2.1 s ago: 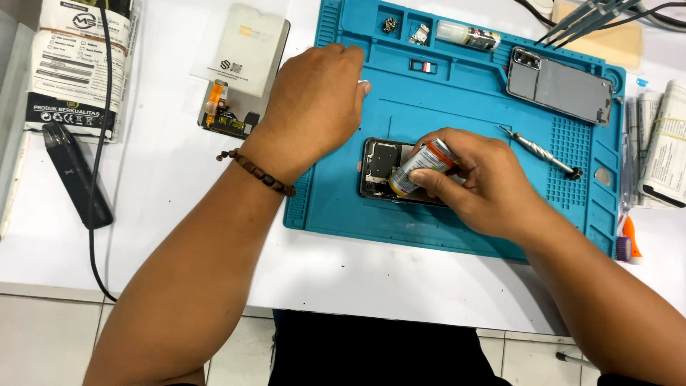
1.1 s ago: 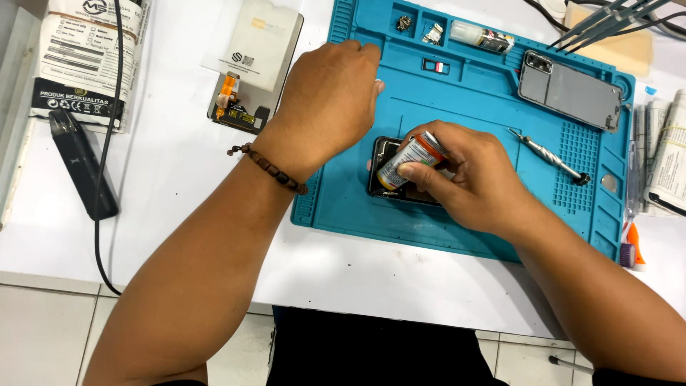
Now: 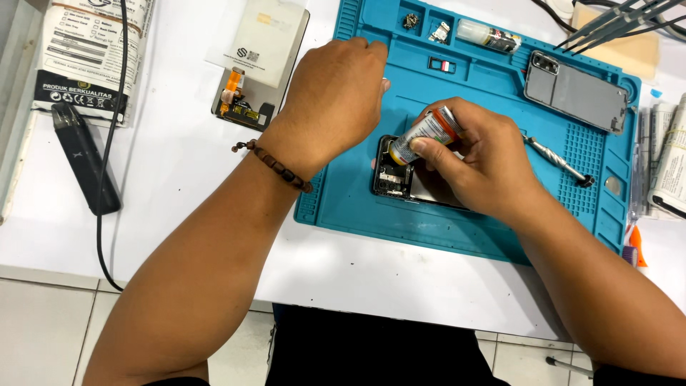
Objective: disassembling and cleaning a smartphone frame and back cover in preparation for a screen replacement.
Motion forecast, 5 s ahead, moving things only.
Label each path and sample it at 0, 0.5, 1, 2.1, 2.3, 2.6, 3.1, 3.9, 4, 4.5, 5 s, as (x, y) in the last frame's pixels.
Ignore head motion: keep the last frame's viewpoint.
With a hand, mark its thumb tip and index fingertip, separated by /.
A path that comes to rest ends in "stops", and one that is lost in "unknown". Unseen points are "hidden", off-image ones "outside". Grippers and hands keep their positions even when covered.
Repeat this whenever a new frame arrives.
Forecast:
glue tube with yellow collar: (423, 136) (426, 121) (495, 92) (550, 116) (550, 116) (550, 116) (547, 124) (526, 90) stops
small white glue cap: (386, 80) (385, 79) (393, 65) (471, 126) (472, 125) (472, 126) (460, 137) (475, 86) stops
left hand: (383, 83)/(374, 75) (383, 83)/(374, 75) (398, 68)/(388, 69) (504, 122)/(499, 129) (505, 124)/(497, 130) (505, 122)/(496, 129) (507, 123)/(486, 149) (299, 156)/(291, 159) (299, 154)/(291, 151) (387, 137)/(377, 118) (567, 103)/(606, 96)
right hand: (416, 141)/(422, 129) (420, 126)/(426, 116) (480, 102)/(488, 88) (555, 122)/(534, 117) (554, 122)/(533, 116) (553, 124)/(535, 117) (525, 137)/(551, 108) (539, 125)/(575, 90) (584, 141)/(612, 120) outside outside

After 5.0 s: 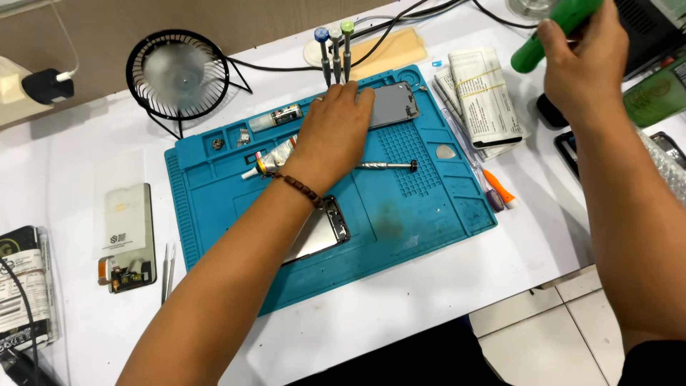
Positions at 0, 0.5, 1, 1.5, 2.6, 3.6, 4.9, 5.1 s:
gray phone back cover: (377, 107) (377, 99) (252, 139) (249, 150) (257, 149) (252, 144) (239, 156) (234, 166)
green rotary glue remover tool: (557, 27) (544, 145) (428, 257) (426, 260) (422, 261) (421, 267) (416, 258) (414, 260)
left hand: (346, 130)/(364, 110) (356, 111)/(360, 99) (263, 173)/(250, 147) (258, 187)/(247, 171) (259, 181)/(247, 156) (247, 181)/(236, 154) (246, 191)/(234, 170) (245, 200)/(233, 188)
right hand: (549, 28)/(568, 25) (551, 135)/(538, 107) (417, 276)/(408, 242) (413, 275)/(405, 241) (410, 278)/(405, 243) (409, 282)/(396, 250) (399, 277)/(390, 244) (397, 276)/(389, 244)

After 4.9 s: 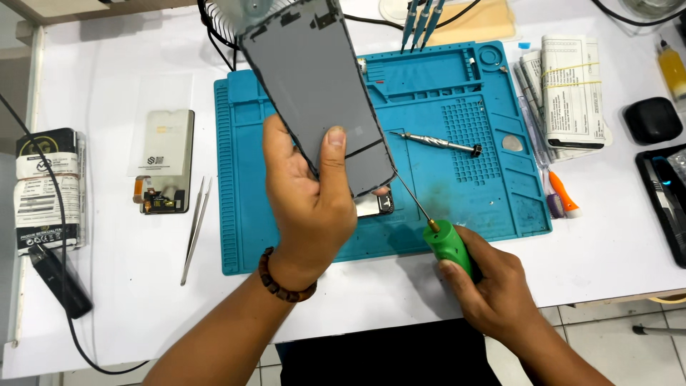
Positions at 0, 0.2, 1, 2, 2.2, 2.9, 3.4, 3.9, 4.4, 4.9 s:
gray phone back cover: (318, 99) (308, 108) (301, 103) (319, 109) (326, 112) (333, 116) (331, 115) (339, 118) (349, 126) (356, 129)
left hand: (333, 134)/(322, 109) (326, 145)/(314, 129) (312, 137)/(298, 108) (324, 143)/(314, 116) (333, 147)/(324, 123) (338, 150)/(329, 130) (337, 149)/(327, 124) (342, 156)/(333, 155) (349, 161)/(343, 149) (355, 162)/(348, 155)

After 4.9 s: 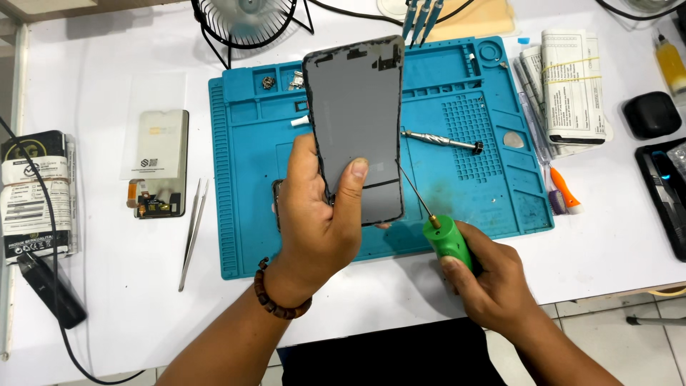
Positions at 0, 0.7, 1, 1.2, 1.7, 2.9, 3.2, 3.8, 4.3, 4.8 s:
gray phone back cover: (358, 129) (364, 134) (367, 137) (371, 139) (375, 140) (367, 163) (358, 169) (363, 180) (369, 187) (373, 191)
green rotary glue remover tool: (449, 244) (449, 240) (449, 237) (450, 235) (451, 230) (453, 233) (450, 236) (450, 232) (451, 228) (453, 226)
left hand: (358, 163)/(350, 156) (361, 164)/(358, 152) (365, 166)/(362, 145) (369, 169)/(364, 136) (371, 169)/(367, 139) (372, 181)/(356, 119) (362, 161)/(357, 121) (368, 164)/(366, 139) (372, 170)/(374, 142) (377, 173)/(378, 145)
right hand: (448, 258)/(437, 221) (447, 251)/(437, 216) (446, 248)/(437, 214) (447, 246)/(437, 212) (447, 241)/(439, 207) (452, 247)/(442, 212) (448, 251)/(440, 215) (447, 247)/(439, 210) (448, 242)/(441, 206) (450, 236)/(441, 202)

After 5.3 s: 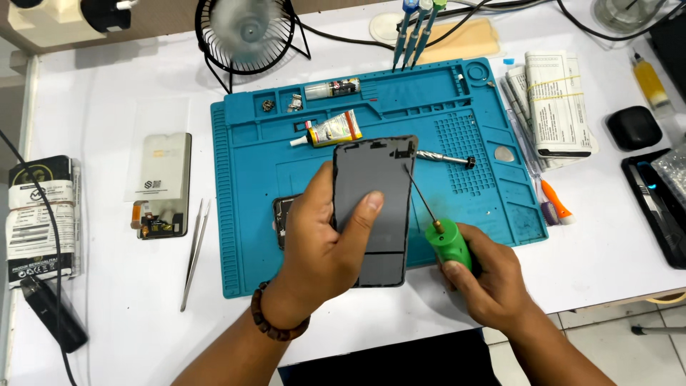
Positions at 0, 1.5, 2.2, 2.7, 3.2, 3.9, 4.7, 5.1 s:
gray phone back cover: (372, 210) (482, 358) (491, 369) (484, 364) (454, 333) (405, 311) (270, 260) (271, 262)
green rotary glue remover tool: (449, 247) hidden hidden hidden hidden (500, 239) (447, 276) (444, 275)
left hand: (373, 193)/(375, 175) (484, 342)/(485, 331) (494, 360)/(497, 341) (489, 361)/(493, 340) (454, 308)/(465, 283) (406, 291)/(402, 270) (337, 243)/(334, 230) (335, 241)/(331, 227)
right hand: (452, 260)/(440, 226) (486, 271)/(465, 265) (469, 243)/(469, 253) (565, 173)/(559, 184) (488, 290)/(468, 258) (457, 263)/(467, 238) (444, 294)/(431, 256) (440, 289)/(430, 254)

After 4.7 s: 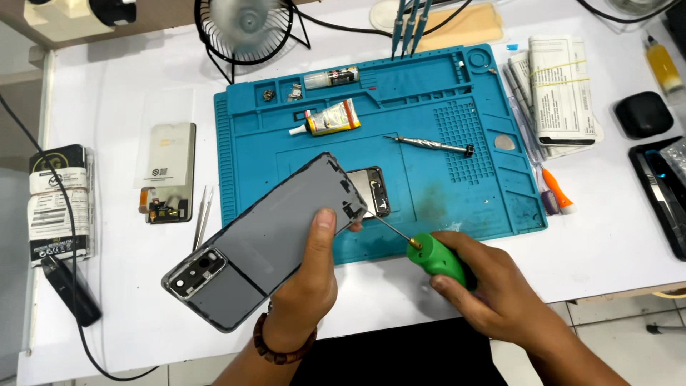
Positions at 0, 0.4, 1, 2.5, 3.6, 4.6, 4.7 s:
gray phone back cover: (265, 242) (267, 245) (266, 246) (266, 248) (279, 252) stops

